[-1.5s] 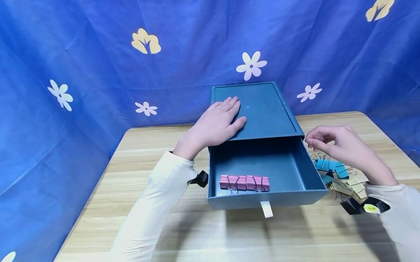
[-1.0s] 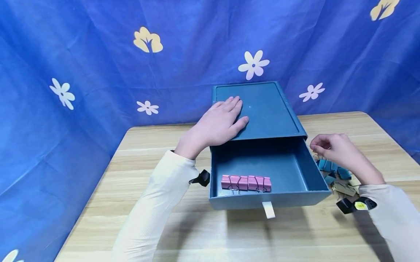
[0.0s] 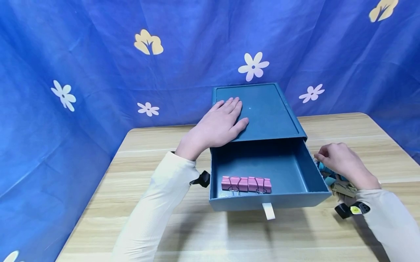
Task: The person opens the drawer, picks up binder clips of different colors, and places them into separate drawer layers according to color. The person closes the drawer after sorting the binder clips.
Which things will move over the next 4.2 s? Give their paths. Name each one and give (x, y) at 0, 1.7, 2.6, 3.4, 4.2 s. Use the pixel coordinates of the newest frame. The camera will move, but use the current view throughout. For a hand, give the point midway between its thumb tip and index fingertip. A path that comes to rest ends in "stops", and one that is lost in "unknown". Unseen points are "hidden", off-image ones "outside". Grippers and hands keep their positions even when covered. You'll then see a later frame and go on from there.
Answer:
right hand: (307, 159) (299, 147) (299, 143) (306, 138) (313, 136)

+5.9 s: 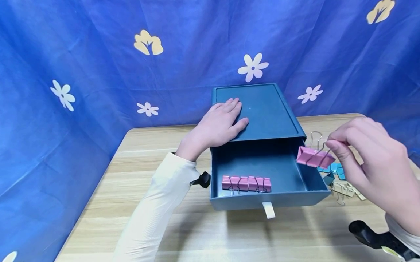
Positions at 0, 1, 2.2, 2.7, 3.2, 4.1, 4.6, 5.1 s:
pink binder clip: (315, 158) (294, 169) (282, 170) (282, 177) stops
right hand: (319, 143) (285, 158) (278, 183) (278, 184) (287, 183) unknown

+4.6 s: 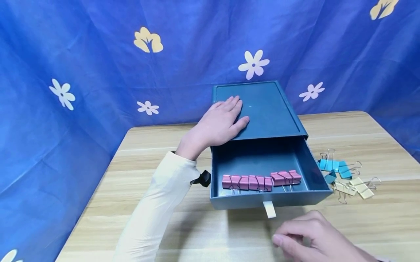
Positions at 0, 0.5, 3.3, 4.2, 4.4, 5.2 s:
upper blue drawer with white tab: (267, 180) (267, 180) (262, 160) (260, 154) (259, 152) (258, 151)
pink binder clip: (285, 178) (285, 178) (278, 152) (273, 144) hidden hidden
right hand: (266, 242) (249, 225) (239, 181) (235, 166) (234, 164) (233, 163)

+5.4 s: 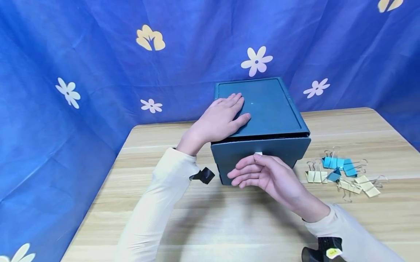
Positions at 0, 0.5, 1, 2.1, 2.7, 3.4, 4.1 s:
lower blue drawer with white tab: (226, 178) (226, 178) (226, 178) (253, 167) (255, 169) (257, 170) (260, 177)
right hand: (234, 161) (234, 157) (237, 154) (242, 177) (242, 181) (239, 189) (240, 202)

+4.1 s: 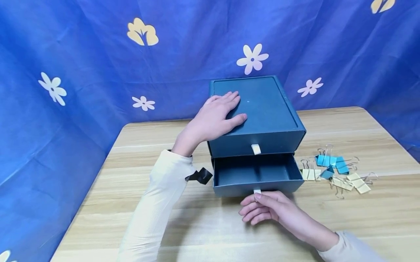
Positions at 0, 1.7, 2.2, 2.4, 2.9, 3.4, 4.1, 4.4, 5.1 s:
lower blue drawer with white tab: (257, 177) (260, 190) stops
right hand: (237, 202) (246, 235) (247, 238) (247, 242) (270, 242) (296, 200) (306, 163) (305, 158) (295, 168)

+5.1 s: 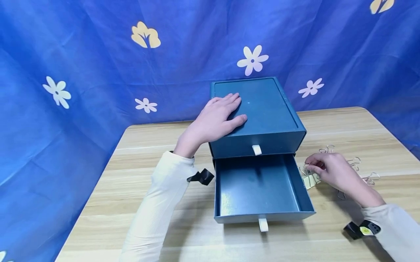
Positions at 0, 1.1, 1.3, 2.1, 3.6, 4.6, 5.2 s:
pale yellow binder clip: (312, 180) (312, 169) (313, 167) (315, 167) (317, 166) (291, 189) (285, 197)
right hand: (296, 167) (308, 158) (309, 157) (313, 157) (320, 155) (289, 180) (278, 191)

